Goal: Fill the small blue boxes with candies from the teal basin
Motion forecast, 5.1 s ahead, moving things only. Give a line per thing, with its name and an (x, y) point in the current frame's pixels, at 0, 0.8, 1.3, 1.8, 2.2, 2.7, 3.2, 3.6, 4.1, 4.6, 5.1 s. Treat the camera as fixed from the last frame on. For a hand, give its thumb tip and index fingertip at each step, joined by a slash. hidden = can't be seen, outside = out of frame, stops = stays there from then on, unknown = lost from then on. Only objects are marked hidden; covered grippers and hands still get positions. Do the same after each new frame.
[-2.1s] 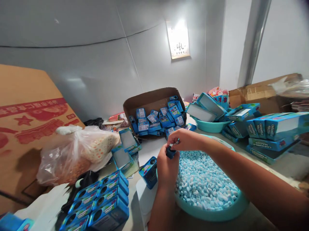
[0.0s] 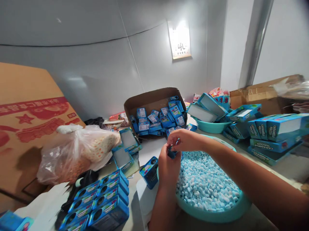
small blue candy box: (172, 151) (174, 149) (170, 148) (168, 143) (123, 155) (130, 163) (150, 167) (150, 164) stops
small blue candy box: (150, 172) (150, 172) (150, 172) (150, 172) (151, 172) (161, 133) (174, 129) (168, 133) (154, 154) (157, 155) (155, 154)
left hand: (180, 149)/(177, 143) (178, 149)/(175, 144) (175, 148)/(169, 145) (175, 147)/(170, 147) (126, 155)/(117, 155) (131, 159)/(123, 164) (154, 166)/(147, 168) (165, 165)/(147, 155) (163, 162)/(153, 157) (165, 164)/(156, 162) (158, 162)/(150, 155)
right hand: (173, 150)/(169, 147) (170, 130)/(173, 138) (166, 133)/(167, 142) (175, 125)/(171, 137) (154, 179)/(146, 162) (160, 129)/(160, 126) (179, 118)/(172, 119) (176, 126)/(169, 124) (160, 144)/(160, 143) (166, 139)/(163, 142) (165, 139)/(164, 140)

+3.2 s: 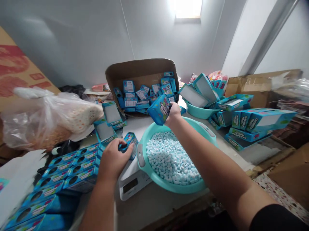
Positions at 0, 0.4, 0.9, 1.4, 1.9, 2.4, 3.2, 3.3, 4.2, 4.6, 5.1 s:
small blue candy box: (160, 110) (153, 114) (132, 133) (136, 134) (133, 134) (137, 135) (148, 139) (148, 139) (145, 139) stops
left hand: (133, 144)/(126, 145) (142, 145)/(123, 134) (140, 142)/(131, 136) (142, 144)/(134, 141) (134, 142)/(127, 134) (140, 141)/(132, 137) (150, 149)/(140, 137) (150, 150)/(140, 137) (146, 148)/(134, 139) (147, 151)/(135, 139) (146, 148)/(135, 136)
right hand: (167, 98)/(160, 99) (163, 107)/(156, 104) (142, 123)/(142, 123) (149, 119)/(146, 122) (148, 119)/(146, 120) (140, 122)/(138, 127) (149, 139)/(152, 144) (149, 139)/(151, 144) (144, 137)/(146, 142) (144, 129)/(145, 137) (145, 125)/(147, 137)

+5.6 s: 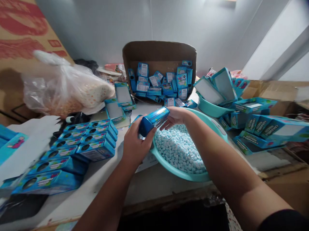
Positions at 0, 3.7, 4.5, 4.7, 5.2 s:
small blue candy box: (154, 121) (159, 113) (153, 112) (150, 110) (162, 113)
left hand: (155, 129)/(145, 116) (164, 114)/(151, 110) (141, 107)/(148, 104) (138, 104)/(145, 103) (156, 109)/(153, 107)
right hand: (158, 112)/(156, 122) (167, 105)/(161, 113) (161, 119)/(164, 125) (160, 121)/(164, 125) unknown

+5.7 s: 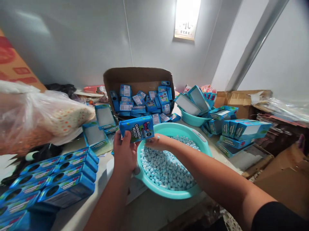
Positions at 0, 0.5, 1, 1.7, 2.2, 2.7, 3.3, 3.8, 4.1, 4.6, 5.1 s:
small blue candy box: (113, 152) (113, 152) (113, 152) (113, 152) (118, 153) (54, 152) (50, 172) (145, 135) (151, 138) stops
small blue candy box: (137, 130) (149, 134) (138, 131) (139, 126) (146, 120) (107, 146) (114, 160) stops
left hand: (128, 128)/(127, 128) (141, 130)/(138, 128) (129, 128)/(130, 128) (106, 140)/(104, 135) (125, 153)/(117, 141) (85, 151)/(63, 138) (64, 154)/(40, 141) (143, 128)/(137, 124) (153, 132)/(148, 127) (159, 136)/(155, 131) (155, 132)/(153, 128)

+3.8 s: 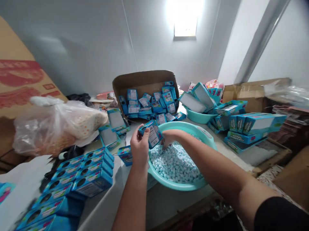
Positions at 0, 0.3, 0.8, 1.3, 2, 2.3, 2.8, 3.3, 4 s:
small blue candy box: (151, 134) (157, 137) (159, 137) (157, 138) (156, 138) (156, 138) stops
left hand: (150, 128)/(144, 125) (159, 131)/(154, 126) (165, 135)/(161, 130) (161, 131)/(159, 127) (159, 131)/(154, 125) (159, 131)/(154, 125) (161, 132)/(157, 128) stops
right hand: (162, 153)/(162, 145) (166, 131)/(165, 131) (150, 123)/(151, 122) (149, 122)/(149, 120) (148, 124)/(149, 121) (148, 124)/(150, 121) (148, 127)/(150, 123) (147, 122)/(150, 126) (150, 114)/(148, 126)

